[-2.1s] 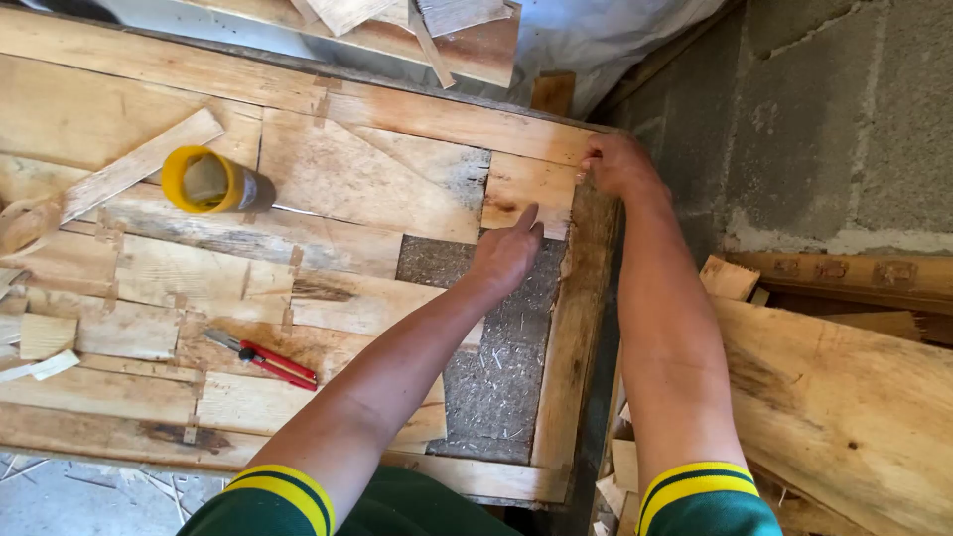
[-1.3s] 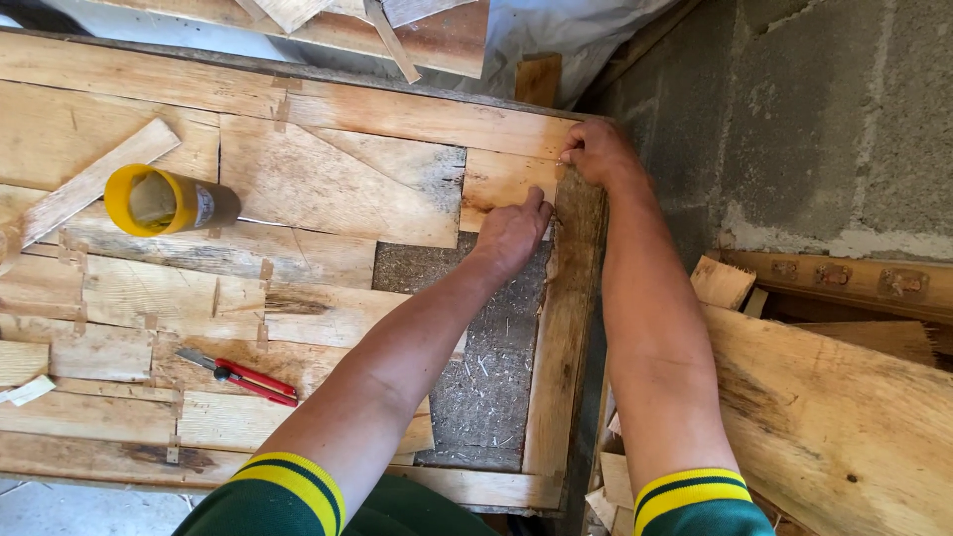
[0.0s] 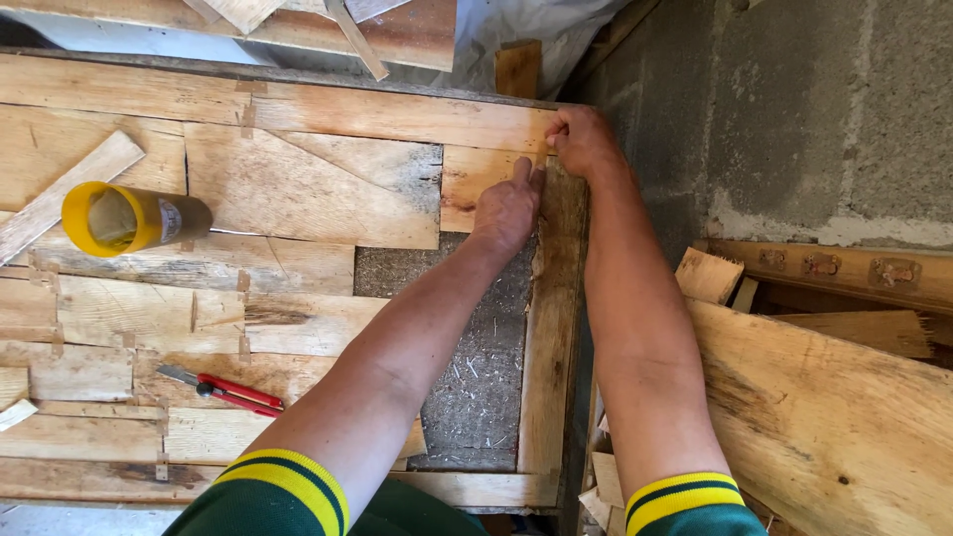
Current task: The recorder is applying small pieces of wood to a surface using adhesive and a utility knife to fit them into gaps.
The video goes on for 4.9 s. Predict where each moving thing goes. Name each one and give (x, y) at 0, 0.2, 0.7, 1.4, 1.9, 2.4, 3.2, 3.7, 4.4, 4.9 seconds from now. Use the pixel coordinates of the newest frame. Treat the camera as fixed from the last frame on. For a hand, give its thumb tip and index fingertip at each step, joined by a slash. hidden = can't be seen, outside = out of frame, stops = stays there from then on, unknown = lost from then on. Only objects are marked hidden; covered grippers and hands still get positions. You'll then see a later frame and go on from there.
left hand: (515, 197)/(534, 161) (502, 200)/(535, 161) (510, 209)/(540, 153) (504, 210)/(541, 155) (523, 206)/(534, 186) (482, 201)/(499, 159) (474, 198)/(503, 156) (479, 201)/(502, 160) (489, 195)/(515, 134) (340, 237)/(443, 196)
right hand: (552, 143)/(554, 139) (545, 145)/(552, 137) (541, 159)/(557, 136) (544, 153)/(555, 138) (544, 165)/(559, 133) (542, 165)/(559, 133) (542, 164)/(557, 128) (548, 159)/(562, 129) (558, 184)/(587, 131) (457, 296)/(454, 271)

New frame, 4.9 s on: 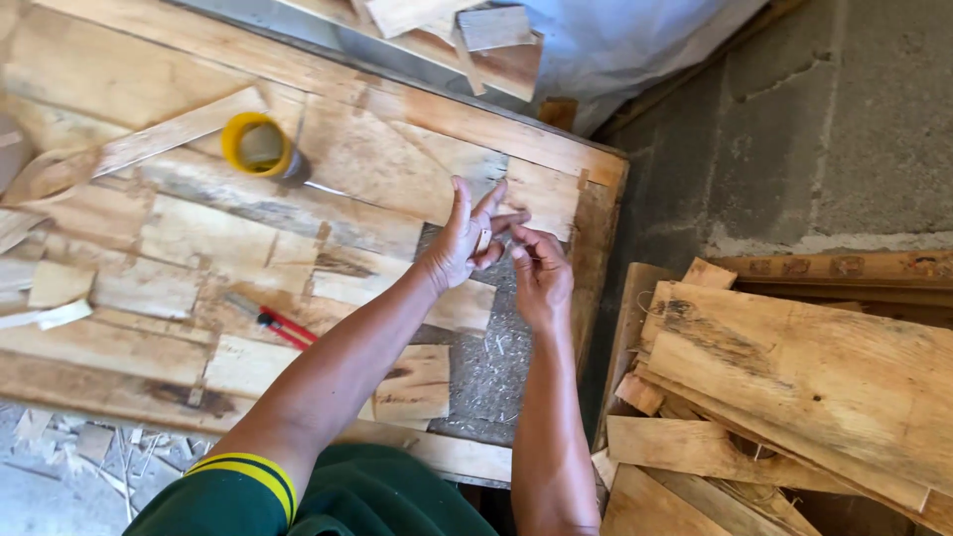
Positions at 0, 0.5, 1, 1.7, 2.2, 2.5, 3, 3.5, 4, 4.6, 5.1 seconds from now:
short brown paper tape strip: (484, 240) (372, 201) (262, 163) (248, 158) (224, 156) (228, 152) (186, 159) (196, 157) (180, 154) stops
left hand: (450, 182)/(505, 182) (307, 200)/(386, 200) (173, 181)/(223, 188) (209, 148)/(202, 155) (208, 154)/(204, 159) (190, 155)/(189, 160) (162, 162)/(146, 139) (174, 159)/(150, 139) (180, 160)/(157, 151) (168, 160)/(148, 155) (180, 164)/(160, 158)
right hand: (515, 249)/(516, 230) (346, 268)/(343, 265) (270, 159)/(279, 163) (252, 152)/(259, 156) (234, 152)/(238, 159) (243, 146)/(250, 154) (210, 152)/(218, 156) (222, 168)/(214, 150) (231, 203)/(186, 137) (241, 204)/(176, 133) (232, 206)/(175, 135)

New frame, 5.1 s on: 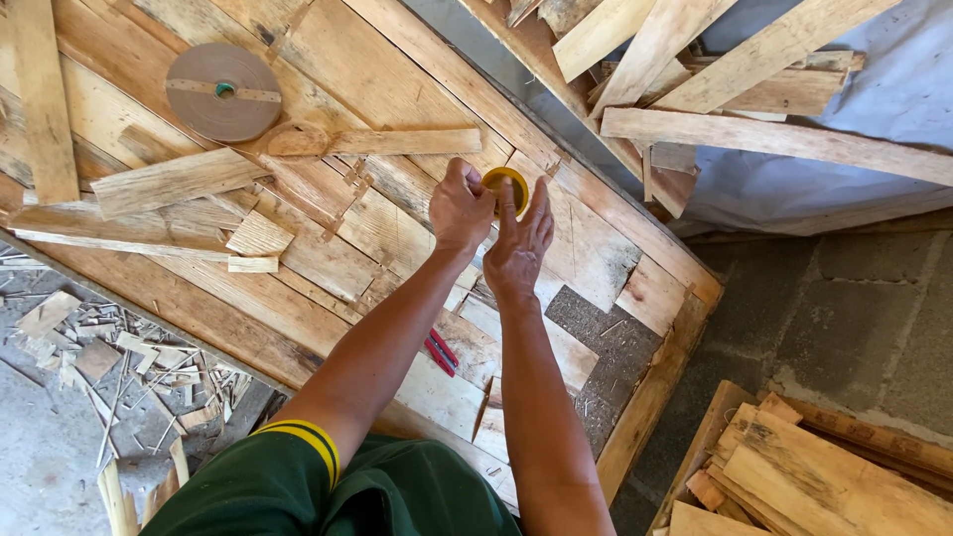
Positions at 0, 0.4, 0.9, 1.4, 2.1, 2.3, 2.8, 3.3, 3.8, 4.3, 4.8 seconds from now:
short brown paper tape strip: (497, 189) (502, 194) (548, 255) (651, 303) (642, 272) stops
left hand: (485, 191)/(476, 182) (492, 192)/(474, 186) (544, 252)/(526, 243) (587, 331)/(589, 304) (615, 299)/(621, 273) (616, 299)/(623, 271) (632, 290)/(645, 267) (621, 280)/(635, 265) (628, 286)/(638, 269) (625, 284)/(640, 266) (631, 290)/(650, 263)
right hand: (505, 239)/(511, 176) (518, 228)/(527, 186) (562, 257)/(562, 255) (664, 303)/(662, 300) (651, 268)/(652, 266) (646, 265)/(649, 264) stops

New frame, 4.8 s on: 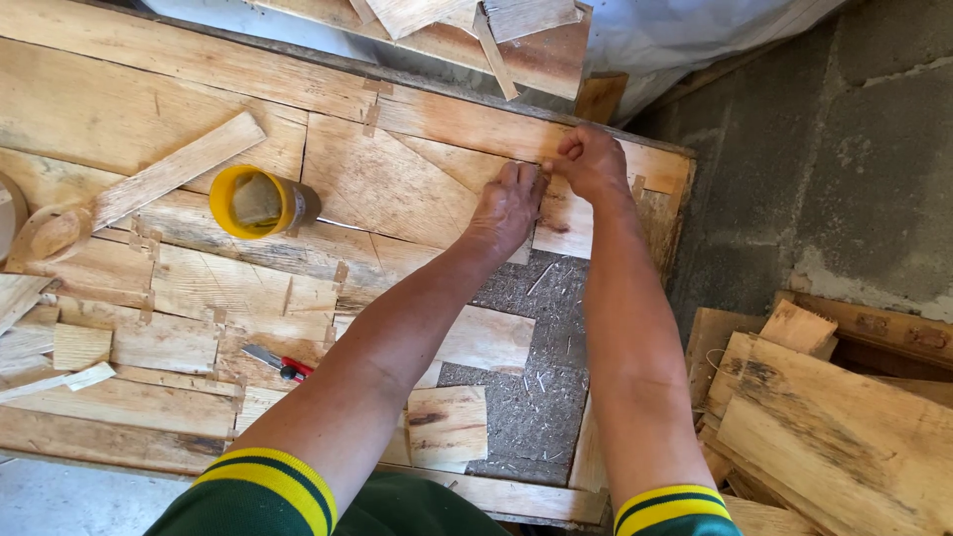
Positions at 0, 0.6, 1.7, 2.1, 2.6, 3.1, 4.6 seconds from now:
left hand: (536, 210)/(544, 161) (535, 243)/(540, 194) stops
right hand: (546, 163)/(564, 152) (542, 175)/(566, 157) (541, 155)/(571, 154) (539, 168)/(568, 147) (557, 192)/(574, 159) (574, 195)/(635, 175) (572, 221)/(625, 204)

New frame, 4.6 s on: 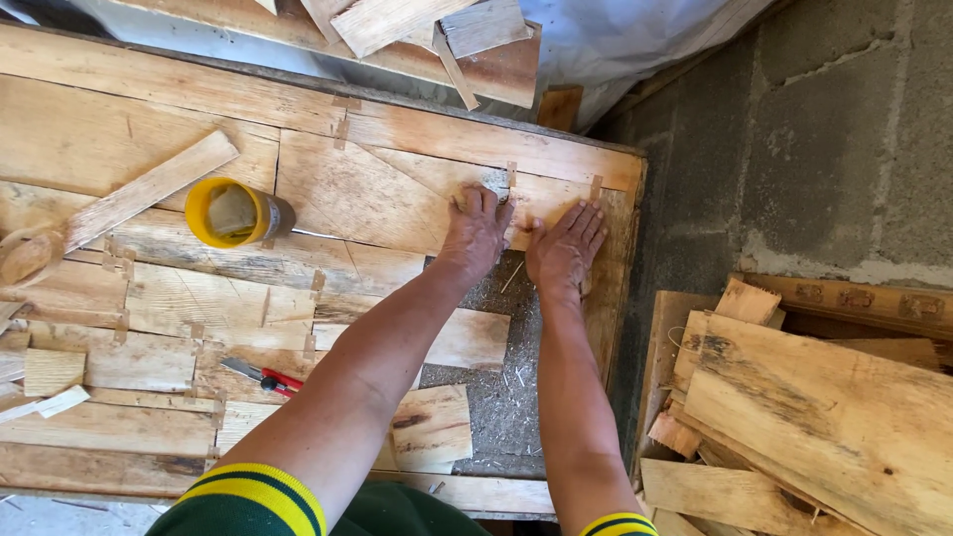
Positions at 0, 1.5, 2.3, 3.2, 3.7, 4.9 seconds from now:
left hand: (507, 242)/(508, 197) (506, 244)/(502, 199) (492, 234)/(509, 193) (394, 397)/(377, 356) (258, 465)/(209, 432) (61, 384)/(21, 374)
right hand: (541, 218)/(587, 200) (527, 190)/(529, 154) (544, 309)/(566, 267) (502, 453)/(527, 427) (481, 442)/(503, 416) (385, 486)/(410, 446)

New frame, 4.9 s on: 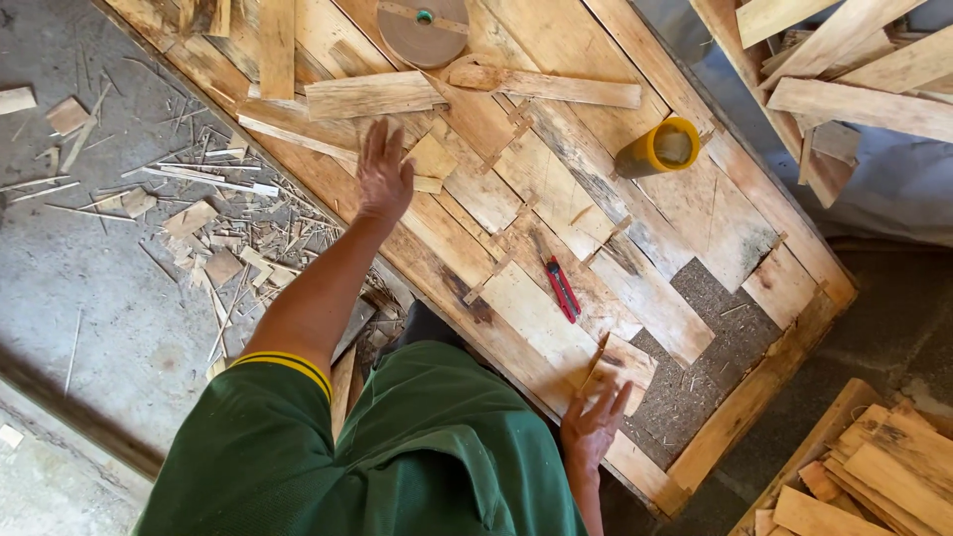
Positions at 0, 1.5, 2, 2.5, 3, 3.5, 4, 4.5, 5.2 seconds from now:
red utility knife: (558, 280) (540, 271) (547, 277) (544, 270) (546, 269) stops
long narrow wood strip: (548, 85) (535, 76) (553, 63) (544, 81) stops
wide pale wood slat: (277, 39) (277, 39) (277, 39) (277, 39) (259, 31) (270, 23) (323, 41) (339, 55) (336, 64)
left hand: (405, 150)/(396, 123) (517, 77)/(533, 55) (546, 70)/(546, 71) (440, 117)/(441, 99) (273, 85)/(254, 64) (273, 67)/(267, 55) (316, 92)/(317, 82) (356, 117)/(354, 110) (231, 50)/(221, 42)
right hand: (579, 393)/(618, 377) (546, 299)/(550, 294) (553, 304)/(559, 295) (549, 300)/(556, 287) (548, 300)/(556, 285) stops

